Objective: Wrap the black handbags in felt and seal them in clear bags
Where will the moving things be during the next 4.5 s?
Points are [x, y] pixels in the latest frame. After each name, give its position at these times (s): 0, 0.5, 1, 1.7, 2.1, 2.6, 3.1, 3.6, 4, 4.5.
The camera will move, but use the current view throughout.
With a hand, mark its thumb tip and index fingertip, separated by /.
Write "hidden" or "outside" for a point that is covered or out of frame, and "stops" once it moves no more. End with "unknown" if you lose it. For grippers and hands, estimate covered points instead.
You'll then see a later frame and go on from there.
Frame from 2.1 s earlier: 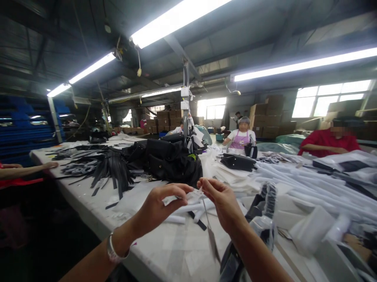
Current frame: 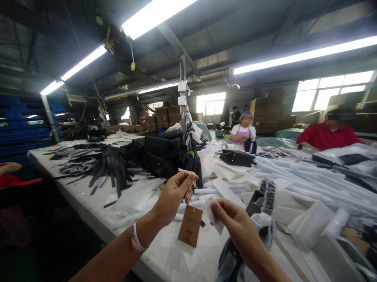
paper hang tags on string: [197, 222] [212, 221] [210, 228] [269, 277] outside outside [277, 280] [266, 236] [258, 226] [257, 228]
black handbag with white-wrapped strap: [253, 229] [253, 229] [253, 229] [253, 229] [253, 229] [250, 230] [249, 235] [249, 238] [249, 244] [249, 244]
left hand: [196, 175]/[197, 180] [195, 175]/[198, 182] [198, 177]/[199, 185] [256, 242]/[262, 258] [251, 222]/[251, 219] [257, 238]/[259, 235] [242, 215]/[238, 220] [245, 218]/[247, 207] [256, 229]/[254, 207] [253, 228]/[272, 217]
right hand: [211, 202]/[209, 214] [214, 205]/[213, 224] [212, 215]/[216, 235] [237, 265]/[229, 225] [284, 261]/[282, 280] [253, 228]/[253, 241] [253, 233]/[247, 239] [284, 252]/[265, 239] [261, 230]/[255, 227] [253, 233]/[245, 228]

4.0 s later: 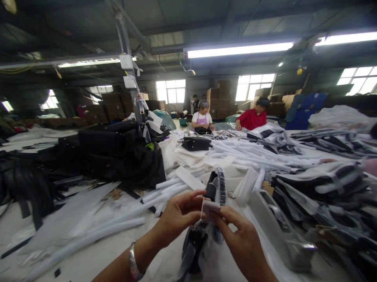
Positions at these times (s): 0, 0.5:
left hand: [208, 216]/[207, 193] [206, 215]/[221, 199]
right hand: [212, 213]/[208, 212] [206, 220]/[199, 218]

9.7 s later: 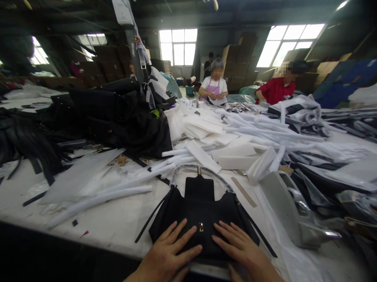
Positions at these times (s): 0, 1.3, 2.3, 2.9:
black handbag with gold clasp: [201, 223] [211, 213] [220, 247] [219, 248]
left hand: [179, 260]/[203, 247] [246, 262]/[232, 269] [264, 247]/[260, 234] [262, 256]/[262, 241]

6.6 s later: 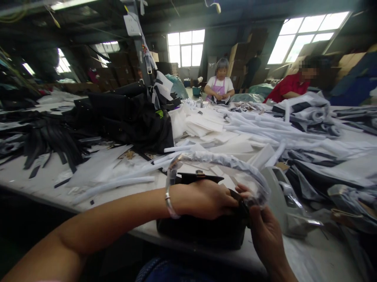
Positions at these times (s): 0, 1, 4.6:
black handbag with gold clasp: [201, 219] [201, 199] [198, 194]
right hand: [251, 208]/[240, 191] [222, 214]/[225, 187] [176, 208]/[177, 199]

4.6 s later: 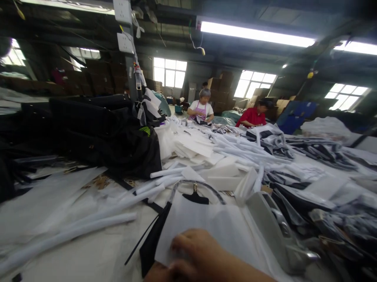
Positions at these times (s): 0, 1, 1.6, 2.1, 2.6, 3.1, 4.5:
black handbag with gold clasp: [191, 231] [194, 244] [194, 238] stops
white felt sheet: [203, 231] [198, 245] [201, 240] [200, 241] [199, 239] [198, 239] hidden
left hand: [185, 279]/[194, 270] outside/[194, 281] [193, 256]/[201, 236] [192, 255]/[199, 240] [190, 253]/[197, 238] [189, 255]/[197, 243] unknown
right hand: [173, 270]/[174, 252] outside/[173, 257] outside/[180, 259] [204, 251]/[199, 244] [205, 254]/[197, 248] [206, 257]/[197, 251] unknown

